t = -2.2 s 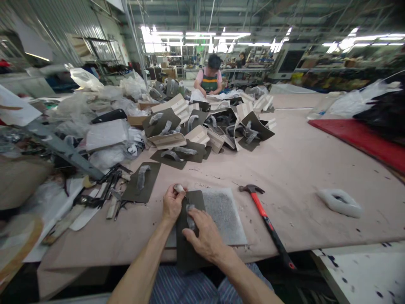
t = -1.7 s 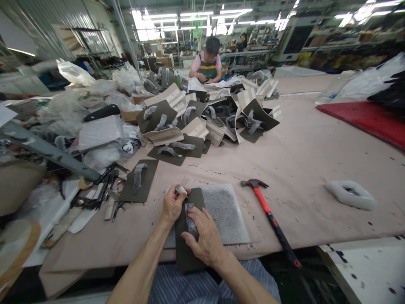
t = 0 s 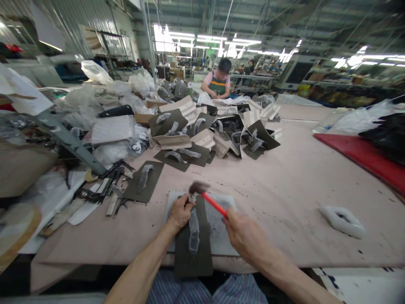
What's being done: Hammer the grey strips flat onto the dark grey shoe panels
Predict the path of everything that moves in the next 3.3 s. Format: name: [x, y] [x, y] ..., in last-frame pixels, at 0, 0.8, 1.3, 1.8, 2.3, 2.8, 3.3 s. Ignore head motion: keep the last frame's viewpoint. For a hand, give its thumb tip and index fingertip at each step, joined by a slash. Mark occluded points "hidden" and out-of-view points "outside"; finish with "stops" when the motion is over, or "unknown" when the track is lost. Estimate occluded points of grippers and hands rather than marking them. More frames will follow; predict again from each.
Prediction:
red and black claw hammer: [220, 209] [266, 222] [266, 222] [266, 222] [261, 220] [262, 220] [257, 185]
small cylindrical metal punch: [192, 198] [191, 200] [165, 172] [193, 193] [194, 195] [197, 197] [197, 199]
dark grey panel with wrapped strip: [194, 236] [193, 236] [198, 223] [196, 237] [201, 235] stops
left hand: [193, 204]/[196, 201] [194, 204]/[195, 200] [177, 177]/[172, 174] [200, 195]/[197, 193] [199, 199]/[198, 197] [199, 202]/[201, 202] [199, 203]/[202, 202]
right hand: [230, 212]/[233, 219] [237, 223]/[234, 208] [204, 206]/[201, 204] [199, 222]/[199, 211] [254, 229]/[259, 224] [254, 216]/[255, 221] [249, 201]/[250, 209]

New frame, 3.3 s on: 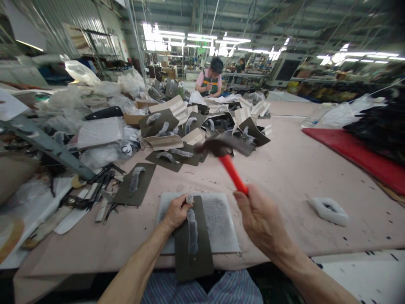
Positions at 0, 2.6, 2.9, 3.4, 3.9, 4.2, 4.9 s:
red and black claw hammer: [239, 184] [257, 223] [257, 223] [257, 223] [257, 221] [256, 224] [258, 177]
small cylindrical metal punch: [189, 200] [166, 193] [171, 194] [185, 196] [186, 195] [189, 197] [190, 199]
dark grey panel with wrapped strip: [134, 183] [182, 215] [190, 236] [190, 238] [194, 236] stops
left hand: [191, 204]/[194, 203] [171, 194]/[170, 193] [177, 195]/[175, 192] [190, 199]/[189, 197] [192, 199]/[191, 198] [194, 201]/[193, 200] [192, 205]/[195, 204]
right hand: [235, 199]/[238, 207] [186, 200]/[191, 185] [192, 227]/[194, 215] [189, 228]/[192, 216] [253, 228]/[258, 223] [255, 228]/[256, 228] [252, 193]/[251, 203]

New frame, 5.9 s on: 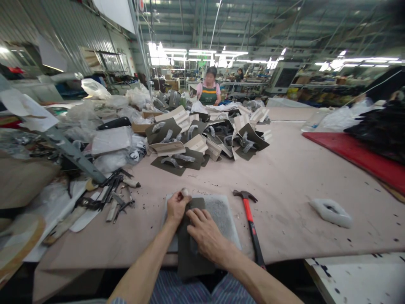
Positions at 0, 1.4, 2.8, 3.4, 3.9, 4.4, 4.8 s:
red and black claw hammer: [251, 221] [249, 219] [216, 209] [251, 219] stops
small cylindrical metal punch: [185, 193] [187, 198] [190, 206] [190, 202] [173, 196] [174, 199] [177, 195]
dark grey panel with wrapped strip: [192, 238] [193, 236] [194, 241] [193, 230] [204, 208] hidden hidden
left hand: [190, 197]/[187, 195] [191, 201]/[190, 200] [191, 207]/[194, 203] [192, 206]/[192, 204] [179, 197]/[177, 200] [180, 198]/[181, 197] [181, 196]/[181, 198]
right hand: [195, 238]/[188, 232] [249, 222]/[251, 221] [217, 214]/[220, 220] [210, 221]/[212, 209] [207, 182]/[204, 184] [167, 177]/[172, 171] [182, 165]/[183, 163]

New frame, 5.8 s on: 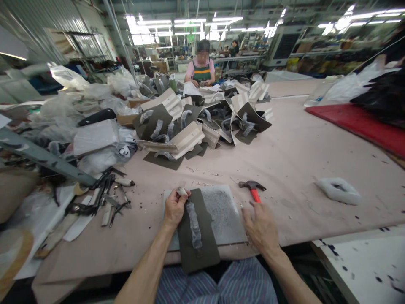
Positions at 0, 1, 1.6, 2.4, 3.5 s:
red and black claw hammer: [257, 200] [214, 196] [221, 198] [261, 217] [260, 210]
small cylindrical metal punch: [182, 192] [187, 194] [187, 195] [161, 188] [188, 189]
left hand: [187, 193]/[186, 191] [190, 198]/[192, 195] [189, 199]/[191, 195] [169, 185]/[168, 186] [193, 191]/[192, 189]
right hand: [244, 209]/[248, 203] [218, 199]/[223, 206] [223, 205]/[229, 213] [198, 220]/[197, 218] [260, 214]/[263, 213]

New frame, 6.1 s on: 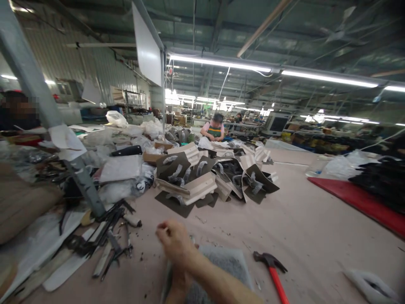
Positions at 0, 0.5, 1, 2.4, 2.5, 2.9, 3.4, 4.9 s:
red and black claw hammer: [278, 287] [278, 287] [278, 287] [286, 303] outside [254, 254] [238, 263] [266, 224]
small cylindrical metal punch: hidden hidden [191, 242] [197, 240] [197, 240] [200, 244] [198, 240] [203, 245]
dark grey panel with beige underside: [172, 189] [170, 187] [206, 212] [205, 303] stops
right hand: [163, 230]/[161, 229] [183, 196]/[182, 194] [221, 231]/[216, 229] outside outside [256, 263]/[261, 279] [239, 269]/[246, 284] [257, 241]/[255, 252]

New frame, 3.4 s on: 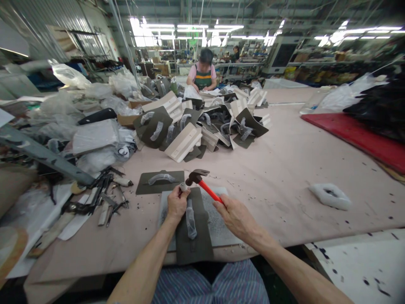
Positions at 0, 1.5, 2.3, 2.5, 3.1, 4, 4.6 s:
red and black claw hammer: [215, 198] [236, 162] [258, 212] stops
small cylindrical metal punch: [183, 187] [187, 190] [186, 190] [161, 181] [160, 184] [188, 193] [190, 196]
dark grey panel with beige underside: [193, 225] [192, 224] [190, 227] [182, 232] [188, 235] [193, 233] [196, 235]
left hand: [189, 189]/[187, 187] [189, 195]/[191, 192] [191, 194]/[189, 189] [169, 179]/[167, 180] [167, 186]/[162, 180] [193, 195]/[192, 193] [194, 201]/[195, 199]
right hand: [215, 202]/[221, 210] [226, 179]/[225, 188] [213, 218]/[201, 204] [188, 220]/[186, 219] [201, 203]/[197, 198] [193, 230]/[194, 218] [194, 227]/[194, 215]

